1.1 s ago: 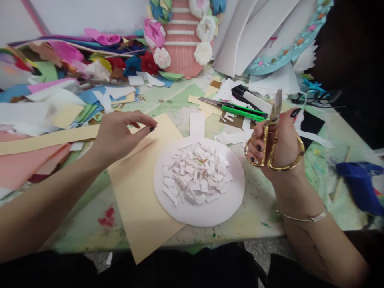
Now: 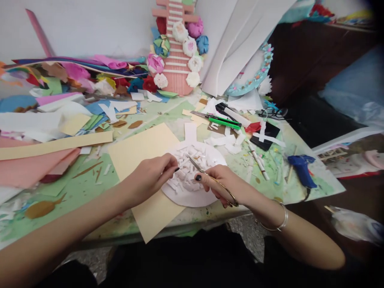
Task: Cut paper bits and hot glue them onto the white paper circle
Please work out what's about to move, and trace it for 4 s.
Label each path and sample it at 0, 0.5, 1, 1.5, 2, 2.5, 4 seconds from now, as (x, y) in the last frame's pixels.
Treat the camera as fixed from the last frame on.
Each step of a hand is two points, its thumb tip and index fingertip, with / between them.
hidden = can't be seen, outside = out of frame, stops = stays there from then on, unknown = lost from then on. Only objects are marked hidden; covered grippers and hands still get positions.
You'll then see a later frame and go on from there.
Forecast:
gold-handled scissors: (211, 181) (219, 192) (219, 184) (243, 149) (249, 130) (244, 135) (245, 135)
left hand: (175, 168)/(174, 171) (176, 167)/(178, 167) (182, 166)/(185, 167) (189, 156)/(192, 159) (157, 134)/(163, 135) (150, 136)/(150, 140) (180, 129)/(180, 129)
right hand: (193, 177)/(207, 192) (206, 189)/(215, 204) (204, 178)/(213, 195) (241, 133)/(235, 156) (258, 109)/(241, 134) (252, 116)/(238, 137) (252, 116)/(238, 138)

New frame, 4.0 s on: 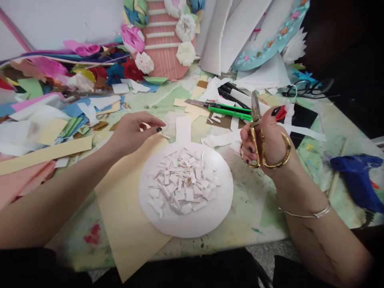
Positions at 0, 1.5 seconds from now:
small white paper scrap: (164, 134) (195, 165)
left hand: (163, 129)/(166, 129) (192, 165)/(202, 167)

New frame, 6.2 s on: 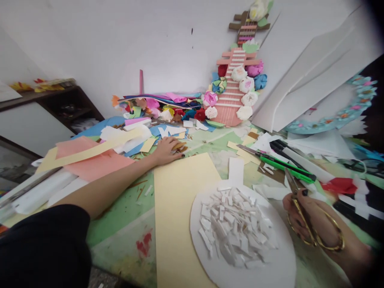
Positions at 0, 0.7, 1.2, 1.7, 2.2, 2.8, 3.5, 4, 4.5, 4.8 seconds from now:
gold-handled scissors: hidden (308, 209) (307, 203) (315, 210) (316, 209) (314, 211) (307, 209) (306, 213) stops
long brown paper strip: hidden (149, 120) (179, 135) (256, 220) (244, 222) (236, 223) (232, 225) stops
bunch of pink and brown paper scraps: (178, 146) (153, 136) (173, 153) hidden hidden (233, 208) stops
left hand: (182, 151)/(180, 145) (160, 129)/(156, 129) (182, 133)/(177, 150) (262, 219)/(271, 224) (241, 219)/(270, 220) (246, 207)/(261, 188) (155, 157)/(149, 152) (172, 151)/(164, 140) (159, 144)/(162, 143) (154, 146)/(159, 141)

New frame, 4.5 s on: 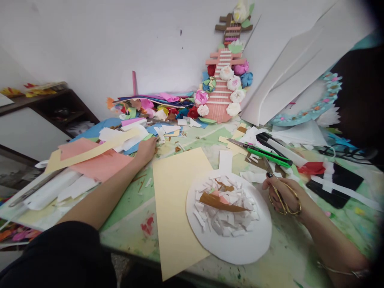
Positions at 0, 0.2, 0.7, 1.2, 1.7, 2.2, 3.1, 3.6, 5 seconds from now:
bunch of small brown paper scraps: (161, 148) (161, 149) (161, 151) (161, 151) (161, 151) (161, 150) (164, 146) hidden (183, 136)
left hand: (156, 141)/(158, 141) (150, 144)/(155, 140) (161, 137)/(163, 135) (138, 138)/(137, 139) (150, 186)/(149, 169) (158, 161)/(159, 150) (169, 148)/(167, 144) unknown
right hand: (265, 175)/(264, 189) (265, 175)/(264, 190) (264, 177)/(264, 191) (263, 178)/(262, 191) (261, 178)/(263, 193) (260, 178)/(259, 193) (259, 182)/(259, 196) (259, 182)/(259, 195) (261, 181)/(263, 194)

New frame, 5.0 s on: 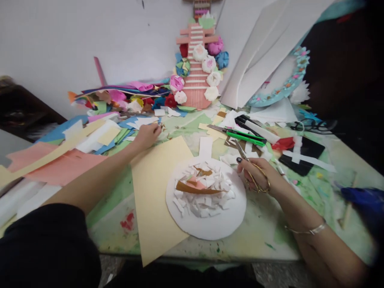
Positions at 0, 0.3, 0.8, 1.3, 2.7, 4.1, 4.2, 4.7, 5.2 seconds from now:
bunch of small brown paper scraps: (160, 128) (173, 141) (206, 177) stops
bunch of thin paper trimmings: hidden hidden hidden (119, 166) (129, 156) (169, 131) (170, 132) (170, 137) (174, 136)
left hand: (162, 129)/(157, 136) (211, 153)/(199, 163) (199, 133)/(217, 163) (112, 166)/(116, 161) (126, 156)/(130, 156) (165, 131)/(169, 131) (167, 133)/(172, 133) (167, 137)/(173, 140) (172, 132)/(176, 129)

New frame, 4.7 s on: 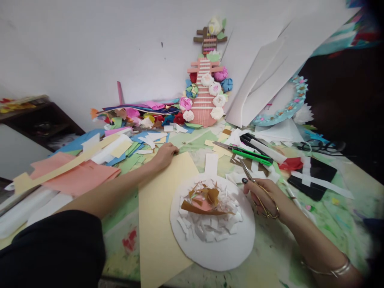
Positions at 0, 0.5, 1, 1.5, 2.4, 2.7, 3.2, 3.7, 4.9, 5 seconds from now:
gold-handled scissors: (256, 191) (258, 192) (260, 190) (266, 182) (270, 198) stops
long brown paper strip: (202, 210) (202, 210) (202, 210) (202, 210) (206, 215) (210, 193) (214, 208) (214, 210) (214, 241) (215, 247)
bunch of thin paper trimmings: (177, 152) (182, 152) (215, 199) (209, 197) stops
left hand: (174, 152)/(179, 154) (180, 148)/(183, 145) (212, 194)/(220, 194) (196, 212)/(205, 199) (197, 211)/(204, 207) (209, 184)/(207, 173) (209, 190)/(209, 191) (216, 221)/(213, 197) (200, 259)/(216, 272) (194, 268)/(216, 283)
right hand: (243, 181)/(246, 195) (244, 182)/(248, 195) (245, 180)/(249, 194) (251, 180)/(258, 179) (228, 235)/(228, 241) (225, 213)/(227, 226) (224, 225)/(229, 238) (226, 232)/(226, 238) unknown

